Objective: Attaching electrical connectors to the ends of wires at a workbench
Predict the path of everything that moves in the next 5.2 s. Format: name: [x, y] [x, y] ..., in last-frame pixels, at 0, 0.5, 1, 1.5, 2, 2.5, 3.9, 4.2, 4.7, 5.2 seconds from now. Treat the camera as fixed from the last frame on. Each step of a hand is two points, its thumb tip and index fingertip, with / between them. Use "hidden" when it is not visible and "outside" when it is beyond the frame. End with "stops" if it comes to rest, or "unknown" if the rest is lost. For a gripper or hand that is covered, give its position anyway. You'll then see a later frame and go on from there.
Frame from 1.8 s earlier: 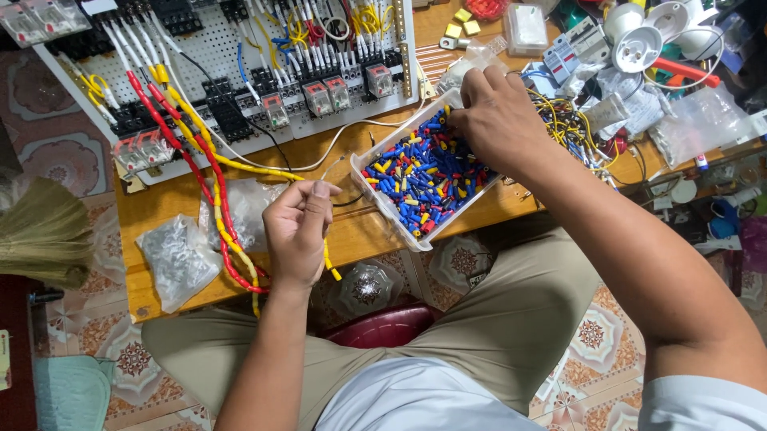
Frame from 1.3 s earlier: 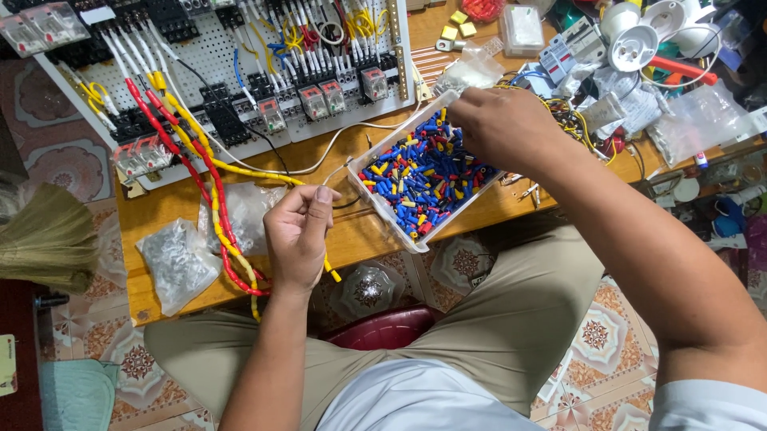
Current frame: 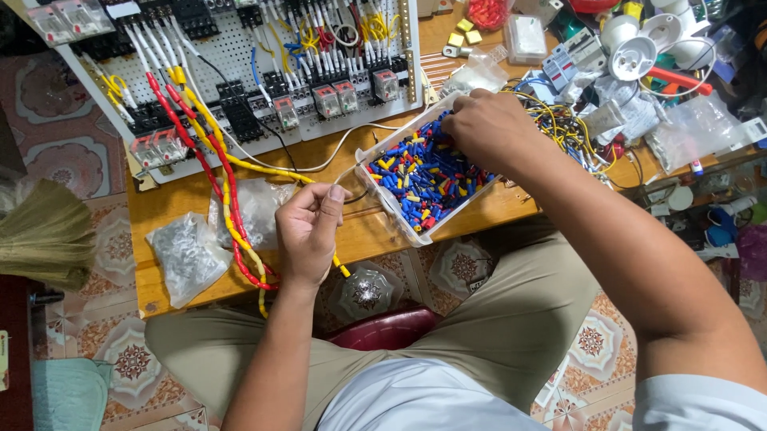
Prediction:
white wire with red sleeves: [337, 182] [337, 184] [336, 185] [343, 186] [333, 182] [332, 184] [320, 193] [406, 252] [413, 299] [424, 293]
small red connector sleeve: hidden hidden hidden [527, 146] [669, 271] [713, 333] [663, 298] [580, 291] [484, 275] [465, 286]
left hand: [337, 187]/[351, 193] [340, 192]/[350, 197] [338, 188]/[349, 193] [345, 192]/[353, 192] [335, 191]/[339, 200] [337, 192]/[338, 206] [326, 196]/[336, 200] [406, 258]/[416, 252] [409, 303]/[420, 295] [419, 292]/[429, 292]
right hand: [449, 132]/[454, 134] [443, 129]/[439, 124] [446, 118]/[451, 120] [532, 139]/[527, 143] [683, 271]/[663, 266] [734, 330]/[700, 324] [667, 292]/[663, 288] [577, 298]/[583, 271] [496, 276]/[494, 267] [477, 287]/[479, 280]

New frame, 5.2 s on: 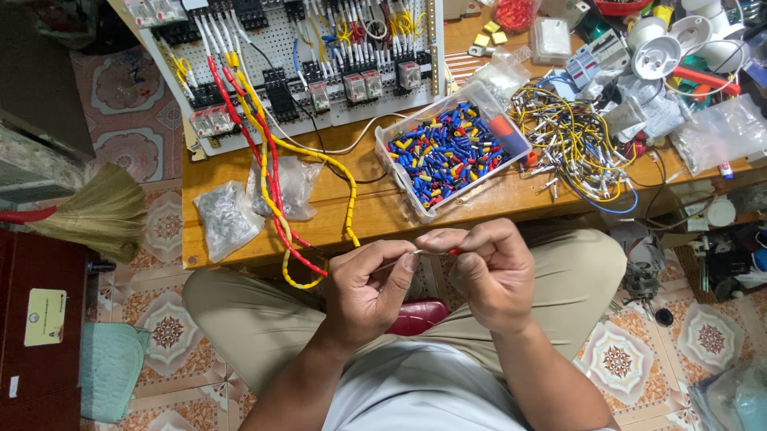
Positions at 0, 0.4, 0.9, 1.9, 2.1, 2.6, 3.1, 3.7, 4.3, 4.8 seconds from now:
white wire with red sleeves: [415, 251] [415, 252] [414, 250] [367, 170] [373, 171] [375, 174] [400, 171] [431, 204] [428, 211] [415, 207]
clear plastic box of coloured connector sleeves: [452, 151] [452, 151] [452, 151] [439, 151] [438, 150] stops
small red connector sleeve: [454, 251] [452, 254] [451, 253] [364, 175] [369, 177] [370, 181] [380, 194] [396, 218] [398, 227] [395, 230]
small red connector sleeve: hidden hidden hidden hidden hidden hidden [450, 155] [466, 199] [450, 209] [438, 209]
left hand: [409, 250]/[420, 252] [410, 258]/[415, 255] [406, 255]/[411, 253] [357, 173]/[362, 161] [365, 177]/[373, 161] [364, 174]/[385, 164] [400, 179]/[406, 169] [424, 200]/[434, 194] [424, 209]/[433, 207] [407, 211]/[423, 190]
right hand: [465, 252]/[468, 247] [464, 258]/[463, 248] [463, 262]/[465, 249] [470, 138]/[464, 133] [462, 136]/[453, 129] [459, 130]/[461, 126] [449, 152]/[455, 132] [463, 204]/[480, 191] [441, 220]/[452, 205] [486, 208]/[489, 213]

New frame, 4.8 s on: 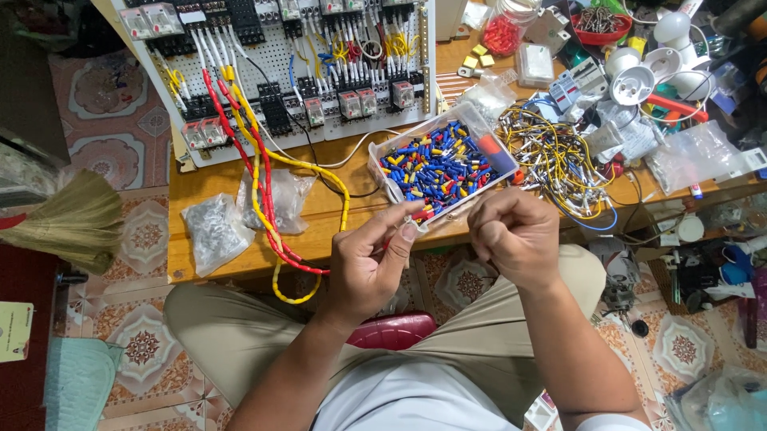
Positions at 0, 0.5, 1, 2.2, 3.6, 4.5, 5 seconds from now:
white wire with red sleeves: [415, 223] [423, 226] [428, 231] [380, 200] [389, 200] [389, 196] [411, 186]
clear plastic box of coloured connector sleeves: [441, 164] [441, 164] [441, 164] [434, 173] stops
left hand: [407, 227]/[422, 206] [414, 229]/[428, 219] [420, 230]/[437, 222] [368, 200]/[383, 200] [380, 201]/[392, 208] [386, 193]/[394, 197] [408, 185]/[413, 189]
right hand: [482, 225]/[484, 229] [474, 215]/[475, 205] [451, 231]/[459, 223] [444, 138]/[438, 138] [445, 149]/[452, 155] [444, 157]/[444, 158] [452, 163]/[442, 142]

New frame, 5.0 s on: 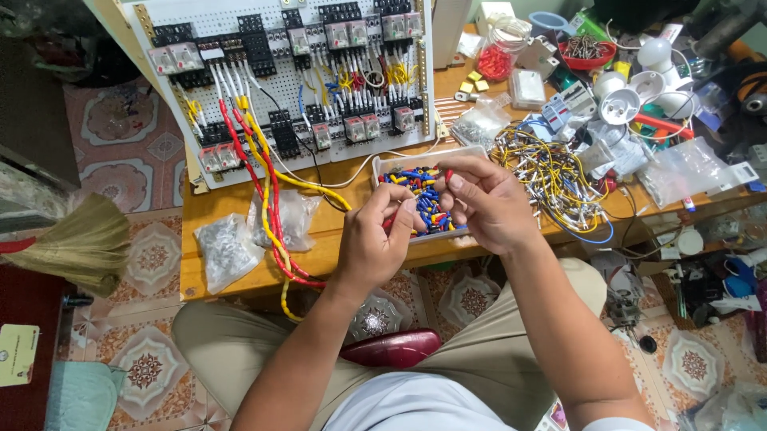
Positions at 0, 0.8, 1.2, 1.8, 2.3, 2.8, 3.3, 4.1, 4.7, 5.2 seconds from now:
white wire with red sleeves: [413, 201] [426, 220] [414, 209] [418, 216] [425, 228] [427, 232] [422, 238] [425, 270] [392, 266] [350, 206]
small red connector sleeve: [449, 175] [437, 217] [420, 203] [423, 212] [430, 224] [430, 229] [429, 239] [431, 268] hidden hidden
left hand: [410, 200]/[415, 204] [422, 222]/[426, 213] [404, 213]/[422, 195] [407, 215]/[426, 212] [415, 230]/[426, 234] [417, 231]/[425, 234] [411, 234]/[420, 227] [416, 271]/[428, 237] [388, 279]/[386, 277] [345, 213]/[355, 206]
right hand: [451, 180]/[441, 160] [446, 210]/[437, 203] [482, 191]/[445, 173] [467, 185]/[460, 179] [459, 205]/[451, 189] [448, 211]/[444, 202] [442, 231]/[435, 229] [440, 268]/[445, 263] [480, 222]/[475, 214] [448, 161]/[466, 166]

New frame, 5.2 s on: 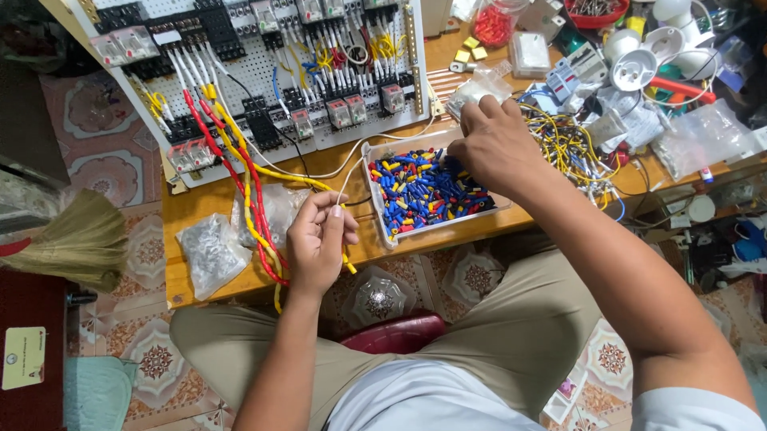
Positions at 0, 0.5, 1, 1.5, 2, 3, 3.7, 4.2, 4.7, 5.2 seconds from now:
white wire with red sleeves: [339, 201] [340, 201] [345, 197] [332, 185] [332, 214] [341, 201] stops
small red connector sleeve: hidden hidden [541, 201] [646, 304] hidden hidden hidden hidden hidden hidden
right hand: [445, 144]/[465, 148] [445, 153]/[455, 150] [546, 205]/[548, 173] [654, 297]/[645, 306] [561, 394]/[562, 395] [484, 187]/[480, 189] [467, 191]/[467, 197] [468, 175]/[466, 182] [464, 181]/[455, 181] [462, 178]/[460, 178]

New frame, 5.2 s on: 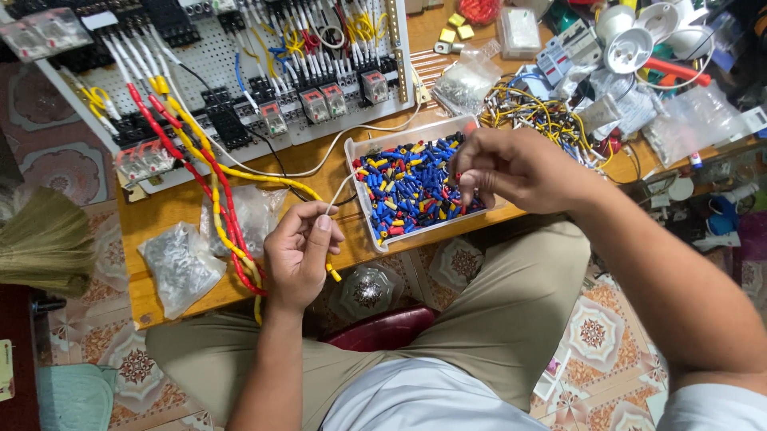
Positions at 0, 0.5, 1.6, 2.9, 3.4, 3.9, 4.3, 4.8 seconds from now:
white wire with red sleeves: [328, 211] [375, 296] [377, 412] [367, 275] [384, 285] [399, 295] [410, 302] [381, 329]
small red connector sleeve: [458, 177] [463, 232] [603, 403] hidden hidden hidden [562, 320] [425, 312]
left hand: [323, 217]/[335, 213] [365, 307]/[379, 292] [362, 421]/[376, 408] [366, 279]/[368, 269] unknown
right hand: [460, 183]/[458, 182] [467, 242]/[464, 220] [609, 402]/[618, 391] [570, 344]/[576, 337] [552, 392]/[552, 387] [602, 360]/[597, 365] [569, 326]/[573, 314] [435, 317]/[428, 301]

